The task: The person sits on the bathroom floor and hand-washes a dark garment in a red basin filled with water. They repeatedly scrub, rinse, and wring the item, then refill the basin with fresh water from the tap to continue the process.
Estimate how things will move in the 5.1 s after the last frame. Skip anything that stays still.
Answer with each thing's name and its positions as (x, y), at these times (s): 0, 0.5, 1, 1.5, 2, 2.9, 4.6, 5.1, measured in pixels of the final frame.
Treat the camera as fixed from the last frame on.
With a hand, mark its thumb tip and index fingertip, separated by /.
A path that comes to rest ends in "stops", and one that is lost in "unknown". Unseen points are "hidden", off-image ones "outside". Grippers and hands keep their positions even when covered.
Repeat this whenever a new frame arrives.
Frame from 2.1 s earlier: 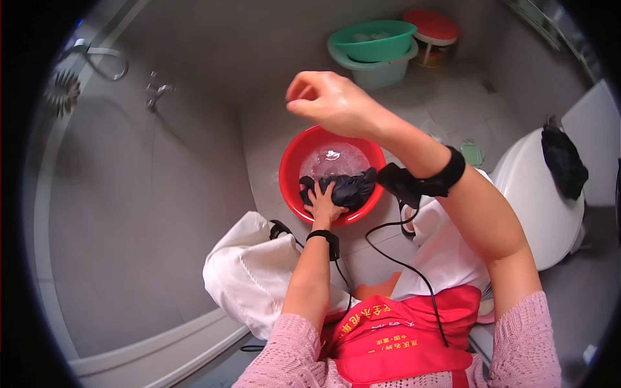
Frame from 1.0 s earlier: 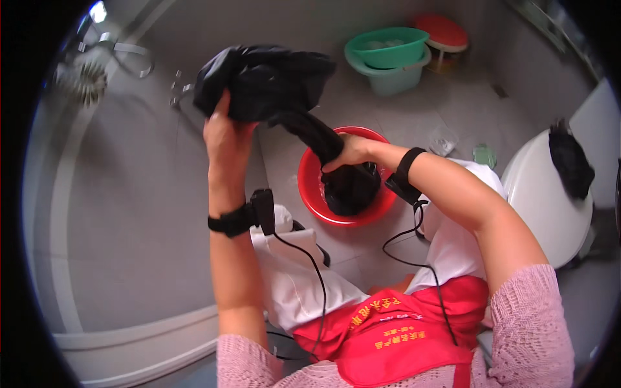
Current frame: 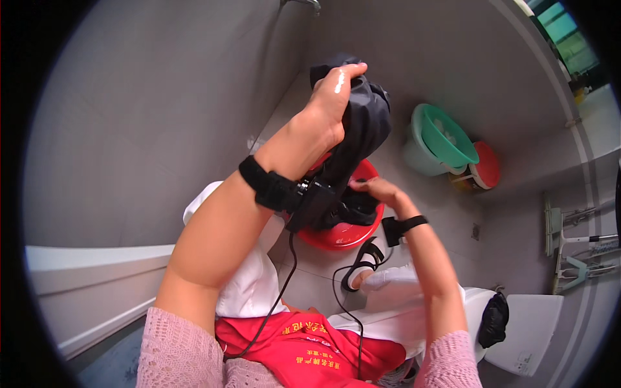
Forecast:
dark wet garment: (353, 136) (357, 167) (361, 183) (344, 186) (346, 170) (382, 153) (324, 204) (331, 196)
left hand: (362, 65)/(369, 77) (369, 85)/(368, 98) (400, 122)/(379, 139) (352, 125)/(349, 119) (345, 98)/(341, 92) (389, 121)/(396, 113) (309, 211)/(310, 192) (317, 187)/(310, 183)
right hand: (352, 183)/(354, 193) (394, 161)/(388, 159) (386, 152)/(383, 165) (378, 215)/(385, 181) (418, 161)/(419, 145) (426, 155)/(421, 139) (324, 217)/(328, 202) (337, 205)/(335, 189)

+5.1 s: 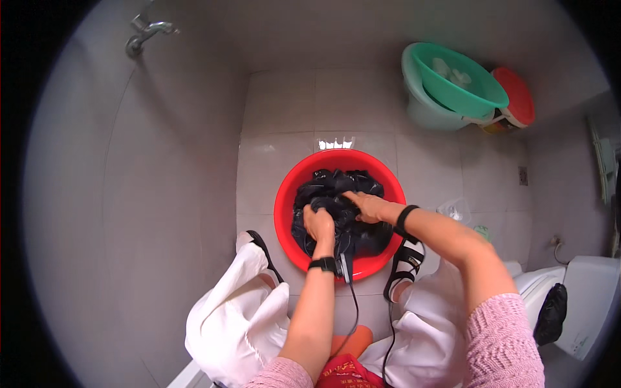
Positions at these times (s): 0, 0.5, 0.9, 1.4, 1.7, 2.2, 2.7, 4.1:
left hand: (320, 208)/(313, 204) (336, 235)/(333, 226) (323, 227)/(293, 197) (345, 249)/(330, 235) (348, 237)/(327, 232) (315, 221)/(301, 224) (319, 219)/(307, 228) (317, 231)/(300, 214)
right hand: (352, 218)/(344, 198) (347, 195)/(341, 169) (344, 224)/(342, 218) (370, 200)/(368, 188) (360, 212)/(356, 186) (355, 263)/(341, 241) (356, 257)/(341, 248) (363, 188)/(360, 188)

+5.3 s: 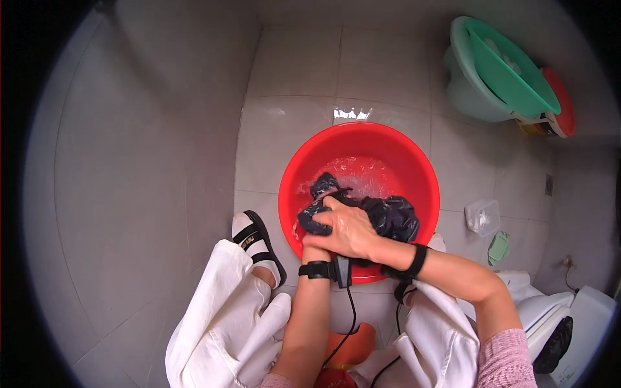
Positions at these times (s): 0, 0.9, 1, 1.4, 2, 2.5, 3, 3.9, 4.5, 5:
dark wet garment: (365, 213) (380, 220) (370, 217) (365, 210) (369, 220) (380, 218) (366, 216) (379, 214) (386, 211) (368, 209)
left hand: (316, 197)/(328, 189) (342, 196)/(355, 191) (333, 194)/(346, 191) (319, 194)/(324, 187) (302, 188)/(321, 181) (343, 198)/(355, 194) (314, 197)/(329, 195) (361, 202)/(369, 195) (343, 201)/(358, 194) (328, 197)/(336, 192)
right hand: (311, 243)/(318, 222) (340, 191)/(344, 189) (352, 170)/(359, 165) (362, 195)/(356, 180) (330, 209)/(329, 201) (347, 179)/(350, 182) (365, 204)/(350, 190) (350, 173)/(353, 166) (341, 204)/(341, 197) (358, 213)/(347, 191)

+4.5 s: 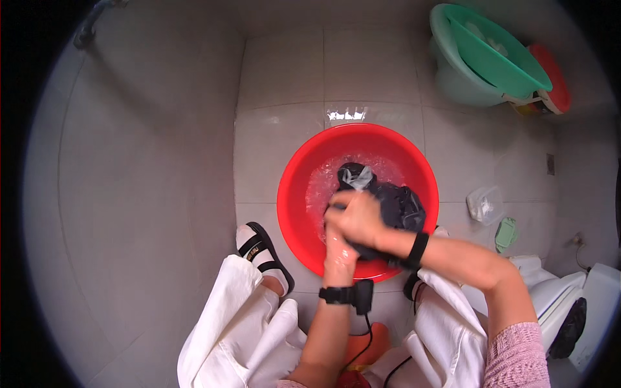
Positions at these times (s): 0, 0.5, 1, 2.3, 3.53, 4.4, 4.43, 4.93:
dark wet garment: (378, 211) (362, 211) (357, 207) (357, 213) (365, 205) (366, 218) (366, 220) (374, 220)
left hand: (336, 208)/(349, 198) (320, 205)/(329, 199) (306, 201)/(308, 196) (312, 204)/(311, 198) (300, 198)/(331, 193) (309, 196)/(330, 190) (305, 195)/(329, 190) (341, 194)/(348, 189)
right hand: (331, 212)/(332, 204) (353, 217)/(339, 196) (354, 181)/(358, 152) (363, 198)/(346, 184) (358, 165)/(374, 151) (352, 195)/(347, 161) (349, 201)/(342, 173) (344, 198)/(347, 192)

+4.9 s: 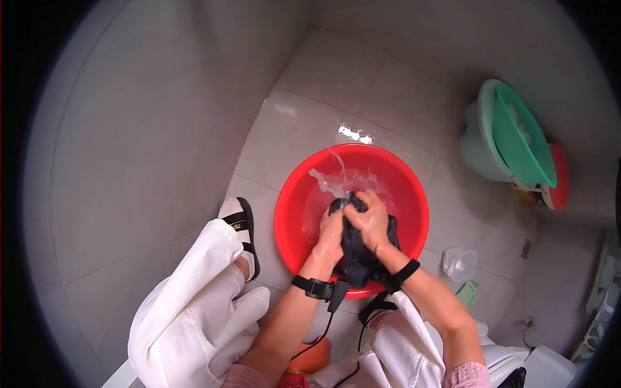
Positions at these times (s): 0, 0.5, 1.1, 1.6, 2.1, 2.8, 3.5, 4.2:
dark wet garment: (363, 241) (359, 245) (351, 225) (351, 227) (350, 233) (365, 240) (349, 226) (345, 241)
left hand: (341, 206)/(348, 204) (345, 221)/(342, 209) (328, 217)/(310, 212) (340, 208)/(334, 193) (336, 206)/(329, 192) (344, 216)/(348, 208) (320, 204)/(320, 202) (307, 190)/(326, 194)
right hand: (346, 210)/(350, 206) (349, 204)/(353, 204) (358, 219)/(354, 201) (371, 204)/(374, 180) (361, 207)/(359, 187) (357, 195)/(361, 195) (349, 209)/(350, 184) (331, 214)/(332, 200)

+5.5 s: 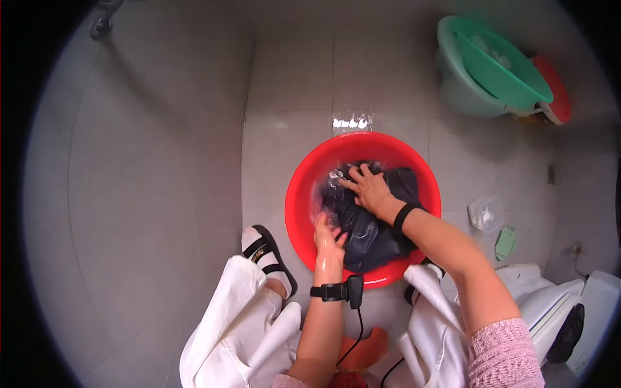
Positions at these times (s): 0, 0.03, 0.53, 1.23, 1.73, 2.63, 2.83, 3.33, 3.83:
left hand: (320, 210)/(325, 210) (318, 209)/(321, 210) (312, 207)/(327, 201) (355, 213)/(358, 202) (325, 207)/(335, 207) (336, 208)/(346, 203) (317, 219)/(333, 207) (319, 208)/(336, 200) (312, 193)/(338, 190)
right hand: (354, 201)/(344, 183) (355, 197)/(344, 178) (324, 244)/(328, 233) (359, 181)/(364, 177) (359, 214)/(347, 192) (341, 203)/(343, 196) (316, 229)/(325, 228) (349, 220)/(337, 200) (345, 199)/(348, 172)

